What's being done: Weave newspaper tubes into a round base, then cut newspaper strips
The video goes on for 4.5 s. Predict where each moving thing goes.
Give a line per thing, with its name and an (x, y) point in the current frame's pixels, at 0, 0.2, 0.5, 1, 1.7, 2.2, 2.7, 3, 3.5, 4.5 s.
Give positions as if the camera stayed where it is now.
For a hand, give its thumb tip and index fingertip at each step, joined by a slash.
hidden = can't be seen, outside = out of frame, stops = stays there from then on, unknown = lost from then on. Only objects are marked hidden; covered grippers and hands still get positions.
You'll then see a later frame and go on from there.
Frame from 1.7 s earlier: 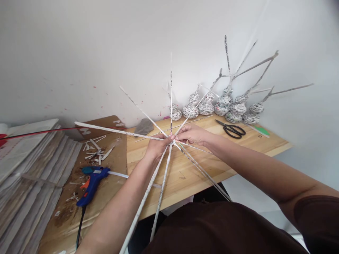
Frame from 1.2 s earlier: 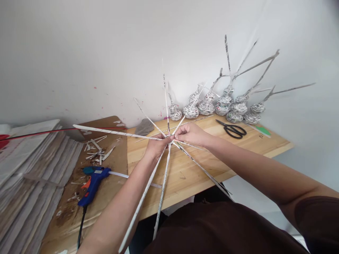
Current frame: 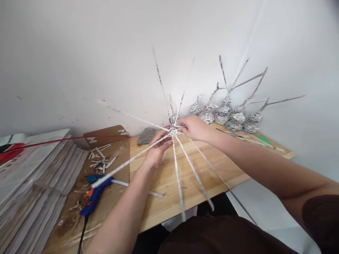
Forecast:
woven newspaper tube base with spokes: (173, 131) (176, 127) (173, 138) (174, 143) (173, 147) stops
left hand: (174, 142)/(171, 131) (169, 138)/(168, 131) (174, 144)/(171, 135) (173, 140)/(171, 142) (176, 142)/(169, 146) (174, 142)/(168, 145) (174, 142)/(169, 146) (174, 142)/(168, 145) (176, 143)/(171, 144) (177, 144)/(172, 147)
right hand: (179, 128)/(177, 129) (182, 123)/(180, 124) (177, 136)/(174, 136) (177, 139)/(176, 141) (174, 141)/(171, 142) (171, 141)/(172, 140) (173, 142)/(171, 143) (176, 143)/(171, 142) stops

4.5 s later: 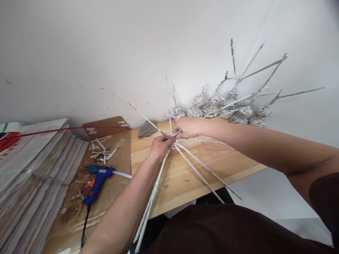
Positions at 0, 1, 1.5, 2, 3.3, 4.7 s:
woven newspaper tube base with spokes: (175, 142) (174, 141) (173, 140) (174, 142) (174, 139) (159, 128)
left hand: (180, 137)/(174, 140) (178, 136)/(173, 137) (176, 137)/(174, 136) (179, 135)/(175, 138) (177, 135)/(173, 135) (156, 124)/(153, 127)
right hand: (178, 137)/(175, 136) (182, 137)/(177, 138) (184, 138)/(174, 140) (185, 140)/(180, 139) (177, 133)/(176, 133) unknown

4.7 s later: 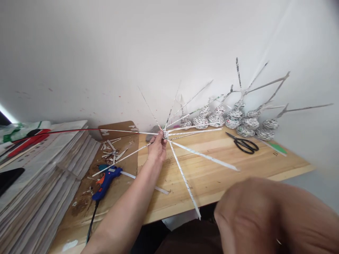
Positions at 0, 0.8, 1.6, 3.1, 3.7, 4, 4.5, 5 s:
woven newspaper tube base with spokes: (166, 135) (174, 138) (179, 138) (173, 150) (173, 150) (175, 151) (174, 149) (175, 147)
left hand: (163, 131)/(161, 133) (173, 136)/(171, 139) (187, 148)/(185, 156) (176, 149)/(171, 147) (174, 148)/(170, 145) (176, 148)/(171, 144) (175, 147)/(171, 145) (175, 146)/(172, 144)

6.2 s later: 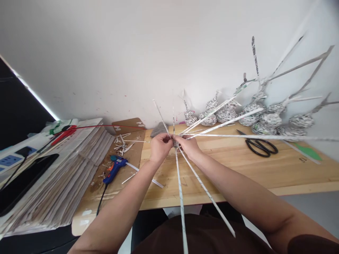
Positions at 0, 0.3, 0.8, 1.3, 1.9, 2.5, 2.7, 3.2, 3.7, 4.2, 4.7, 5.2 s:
woven newspaper tube base with spokes: (175, 142) (173, 142) (175, 144) (175, 145) (176, 146) (173, 144) (172, 144) (172, 144) (173, 143) (167, 139) (173, 140) (175, 141)
left hand: (172, 140)/(174, 138) (172, 138)/(170, 137) (175, 141)/(170, 138) (176, 141)/(171, 141) (178, 140)/(171, 143) (175, 140)/(169, 141) (174, 139)/(168, 141) (173, 140)/(170, 141) (173, 140)/(169, 140) (167, 137)/(164, 136) (173, 138)/(170, 138) (177, 136)/(173, 135)
right hand: (173, 136)/(175, 140) (173, 137)/(174, 141) (172, 140)/(174, 141) (174, 143)/(173, 143) (178, 135)/(178, 137) (175, 140)/(176, 142) (173, 139)/(175, 140) (171, 140)/(172, 144) (173, 139)/(174, 138) (171, 145)/(166, 139) (172, 135)/(174, 140) (173, 133)/(176, 138)

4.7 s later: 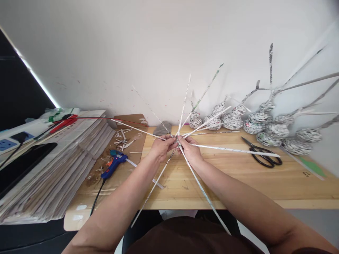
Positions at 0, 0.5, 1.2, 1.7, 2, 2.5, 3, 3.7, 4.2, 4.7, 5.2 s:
left hand: (178, 139)/(174, 138) (182, 137)/(178, 136) (180, 139)/(176, 138) (178, 141)/(177, 140) (178, 141)/(176, 140) (177, 141)/(175, 140) (177, 140)/(172, 138) (175, 137)/(175, 129) (182, 131)/(178, 133) (180, 132)/(178, 134) (180, 138)/(178, 134)
right hand: (177, 136)/(178, 140) (178, 134)/(180, 139) (178, 136)/(180, 141) (177, 140)/(177, 140) (178, 139)/(178, 142) (177, 139)/(177, 142) (176, 140)/(178, 141) (179, 136)/(180, 137) (178, 136)/(178, 138) (179, 136)/(180, 137) (181, 134)/(181, 132)

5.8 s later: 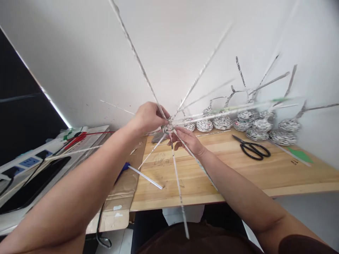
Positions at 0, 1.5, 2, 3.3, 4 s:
woven newspaper tube base with spokes: (168, 128) (173, 151) (172, 152) (171, 153) (165, 150)
left hand: (167, 124)/(168, 120) (174, 150)/(172, 148) (173, 150)/(171, 148) (175, 148)/(168, 149) (166, 145)/(162, 146)
right hand: (176, 131)/(169, 132) (173, 147)/(173, 148) (171, 147)/(171, 149) (173, 150)/(176, 148) (172, 153)/(177, 161)

